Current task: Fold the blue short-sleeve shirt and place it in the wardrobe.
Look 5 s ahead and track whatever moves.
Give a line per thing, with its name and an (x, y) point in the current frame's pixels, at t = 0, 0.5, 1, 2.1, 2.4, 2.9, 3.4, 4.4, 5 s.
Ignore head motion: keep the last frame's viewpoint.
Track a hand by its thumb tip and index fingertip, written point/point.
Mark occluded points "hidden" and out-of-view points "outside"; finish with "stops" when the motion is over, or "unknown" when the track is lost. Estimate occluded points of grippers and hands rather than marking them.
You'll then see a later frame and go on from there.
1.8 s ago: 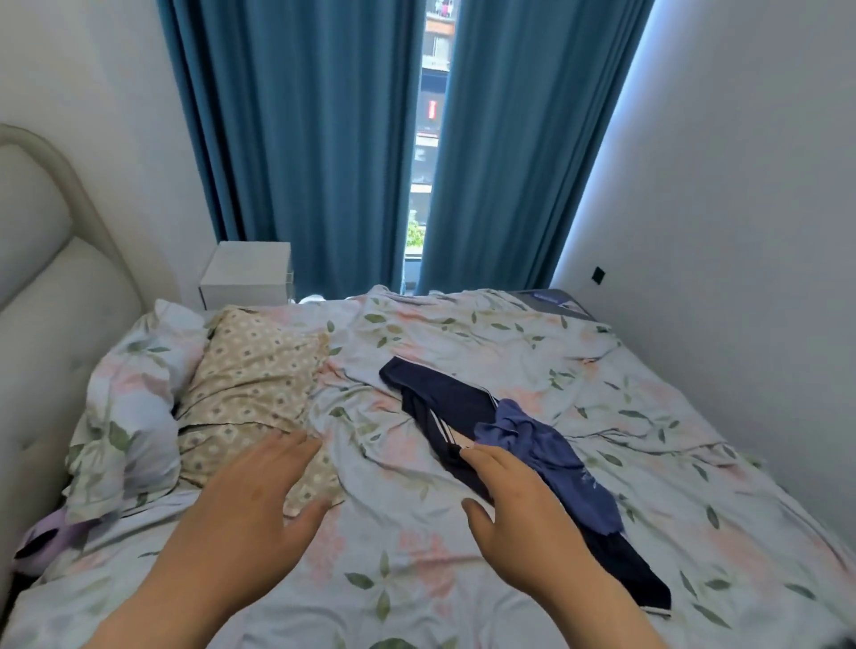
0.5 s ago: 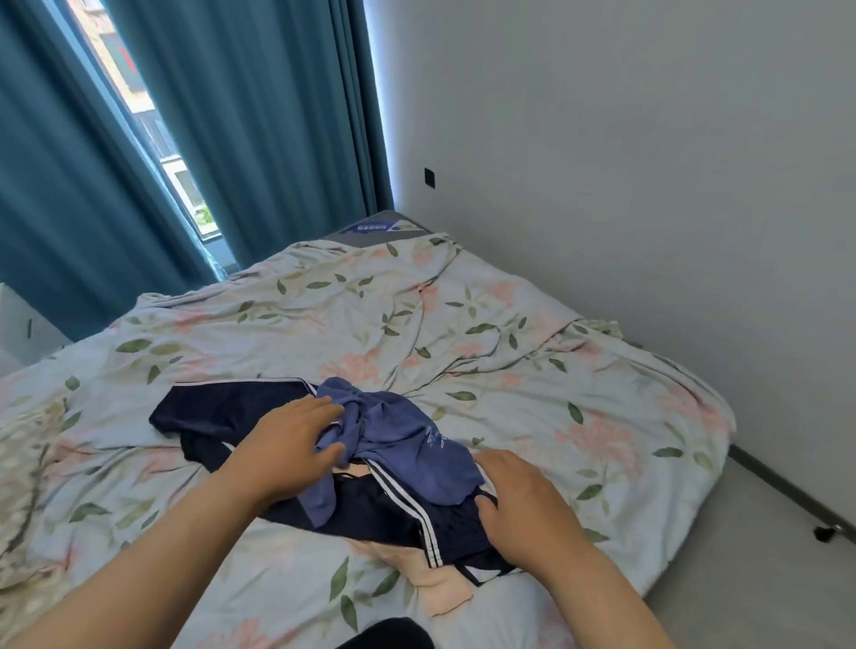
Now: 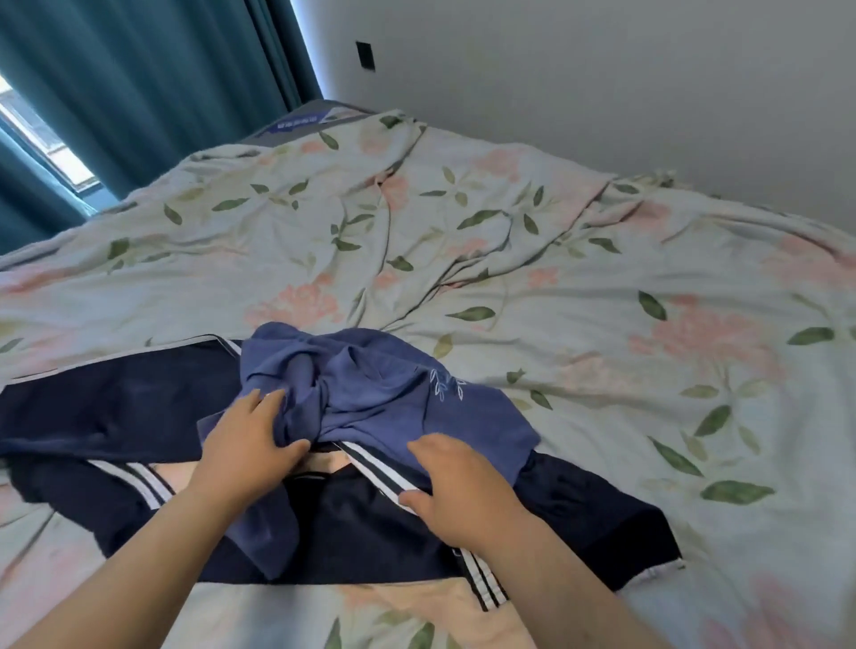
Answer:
blue embroidered short-sleeve shirt: (368, 399) (346, 460) (349, 584) (393, 600) outside (383, 648) outside outside outside
navy track pants with white stripes: (341, 515) (102, 543) outside (154, 553) stops
left hand: (306, 443)/(282, 397) (246, 457)/(264, 467) (217, 593)/(189, 617) (309, 500)/(304, 517) (290, 605)/(258, 600) (320, 623)/(313, 606) (286, 622)/(256, 627) outside (352, 518)/(337, 571)
right hand: (400, 493)/(420, 472) (414, 563)/(444, 601) outside outside outside outside outside outside outside

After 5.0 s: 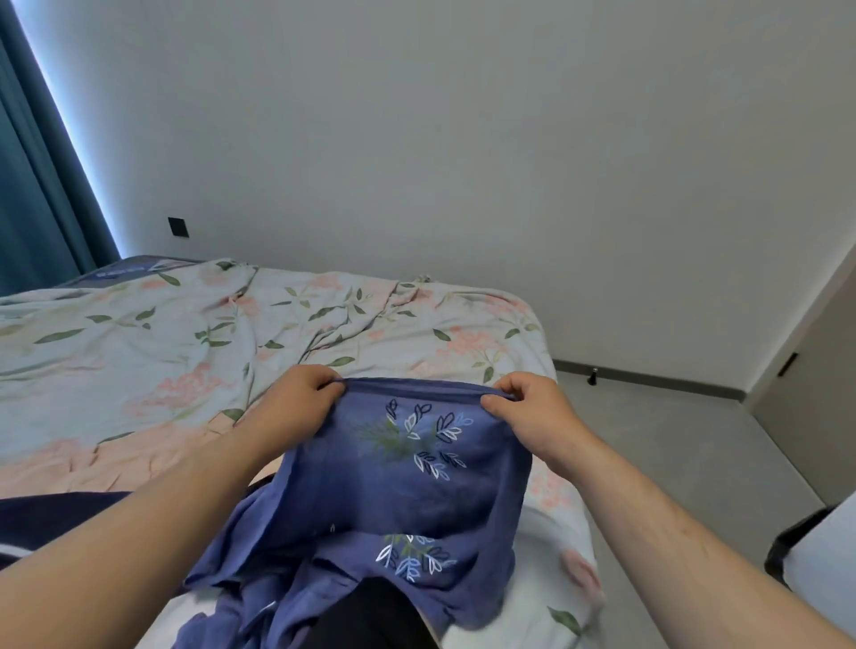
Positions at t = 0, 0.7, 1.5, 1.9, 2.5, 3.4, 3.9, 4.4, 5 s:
blue embroidered short-sleeve shirt: (381, 508) (382, 539) (392, 540) (389, 543) (382, 509) (344, 505) (312, 521) (291, 604) (287, 561)
left hand: (336, 383)/(337, 405) (332, 514)/(304, 515) (314, 543)/(316, 494) (276, 550)/(268, 560) (304, 396)/(314, 381) (271, 490)/(290, 493) (206, 415)/(230, 402) outside (124, 546)/(129, 555)
right hand: (482, 398)/(490, 406) (540, 523)/(545, 528) (553, 502)/(547, 488) (579, 469)/(578, 470) (540, 438)/(532, 427) (334, 516)/(335, 455) (303, 484)/(313, 508) (269, 526)/(246, 523) (385, 433)/(395, 446)

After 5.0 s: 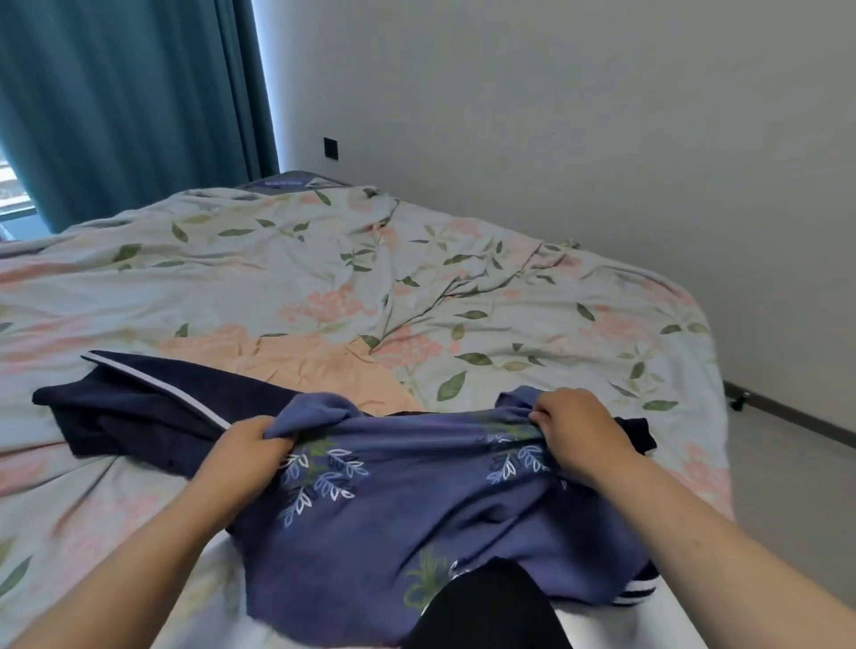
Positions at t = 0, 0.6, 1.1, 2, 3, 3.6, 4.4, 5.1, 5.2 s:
blue embroidered short-sleeve shirt: (421, 508) (451, 506) (476, 512) (486, 516) (516, 441) (646, 137) (542, 442) (510, 449) (506, 445)
left hand: (285, 442)/(288, 452) (309, 455)/(304, 459) (434, 510)/(435, 489) (431, 470)/(415, 447) (387, 338)/(379, 334) outside (443, 339)/(438, 351) (439, 331)/(436, 335) (441, 318)/(437, 321)
right hand: (536, 410)/(545, 428) (641, 514)/(631, 494) (505, 460)/(491, 468) (546, 500)/(557, 449) (780, 325)/(778, 367) unknown

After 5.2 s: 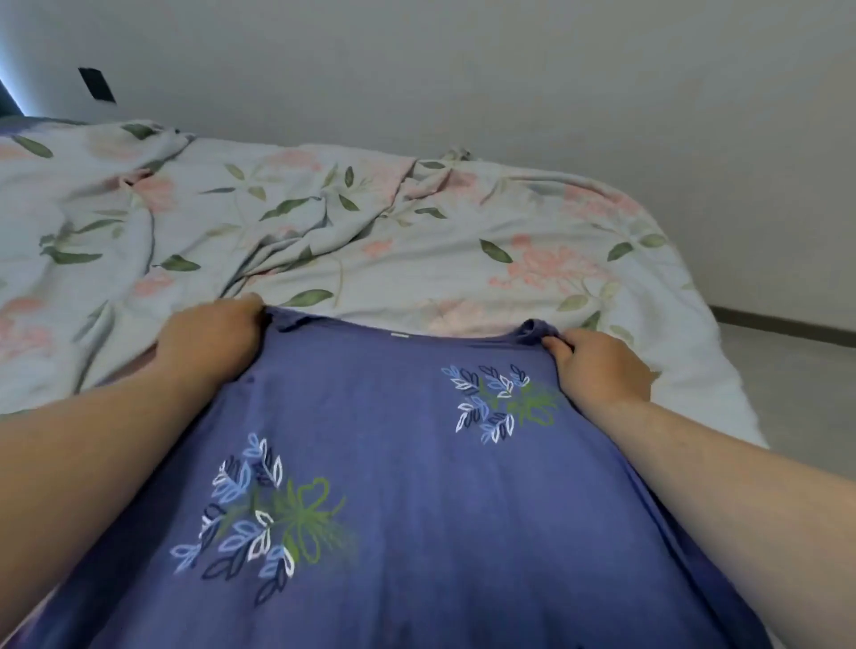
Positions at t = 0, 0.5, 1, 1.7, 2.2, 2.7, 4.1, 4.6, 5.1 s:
blue embroidered short-sleeve shirt: (408, 522) (395, 487) (382, 579) outside outside outside (448, 489) (439, 486) (445, 490)
left hand: (251, 313)/(248, 321) (261, 282)/(268, 271) outside/(335, 535) outside unknown
right hand: (552, 329)/(559, 358) (535, 299)/(554, 312) (511, 578)/(520, 492) outside outside outside (680, 404)/(639, 405) (676, 343)/(667, 341) (685, 435)/(670, 406)

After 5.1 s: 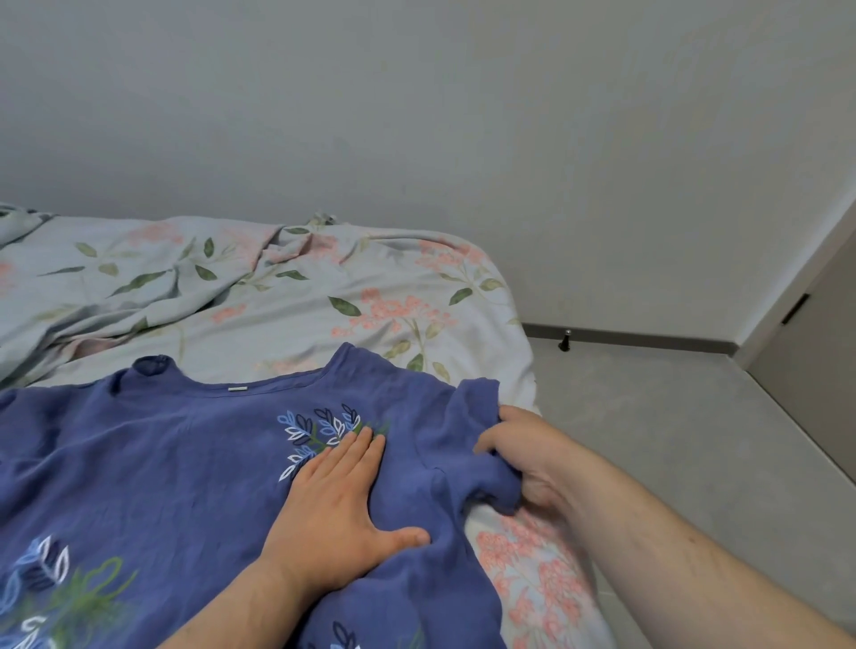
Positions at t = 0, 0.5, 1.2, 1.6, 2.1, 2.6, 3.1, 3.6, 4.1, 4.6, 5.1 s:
blue embroidered short-sleeve shirt: (247, 549) (240, 562) (208, 590) (122, 646) (168, 593) (151, 605) (159, 599) (160, 587) (155, 596) (169, 589) (185, 589)
left hand: (426, 529)/(378, 418) (377, 465)/(346, 402) (328, 459)/(339, 427) outside outside outside outside outside outside outside outside
right hand: (481, 456)/(466, 432) (383, 438)/(372, 399) (381, 506)/(393, 441) (167, 534)/(185, 478) outside/(59, 478) outside/(48, 478) outside/(60, 479) outside/(53, 466) outside/(53, 469) outside/(59, 460) outside/(68, 462)

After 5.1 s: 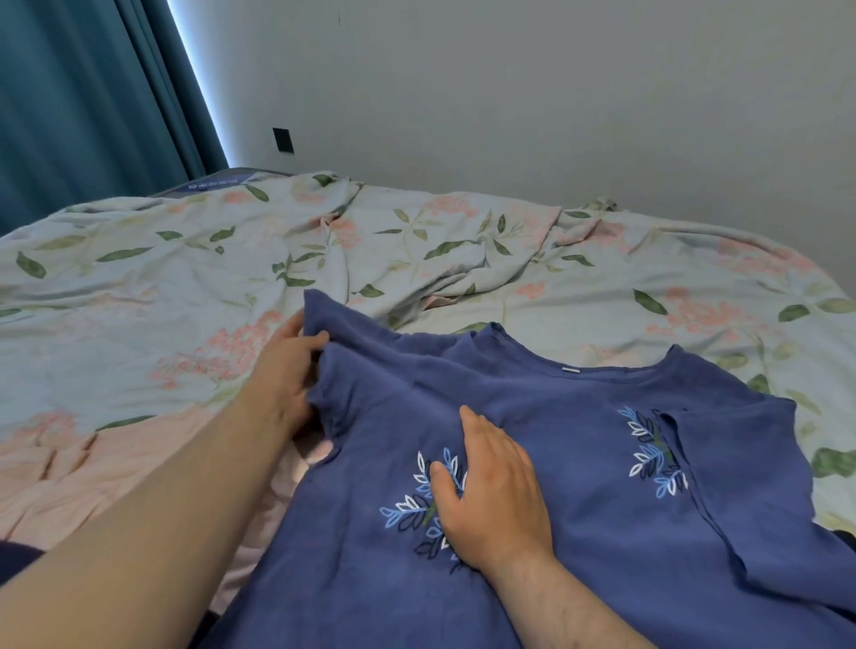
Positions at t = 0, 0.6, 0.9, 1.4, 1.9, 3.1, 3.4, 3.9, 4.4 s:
blue embroidered short-sleeve shirt: (562, 542) (559, 542) (564, 548) (585, 590) (558, 548) outside outside outside outside
left hand: (330, 339)/(333, 321) (377, 362)/(390, 376) (362, 365)/(379, 356) (495, 438)/(491, 402) (444, 379)/(442, 362) outside outside outside (351, 636)/outside
right hand: (434, 459)/(464, 398) (433, 460)/(461, 402) (429, 460)/(457, 402) (666, 505)/(639, 489) (700, 433)/(712, 404) outside unknown

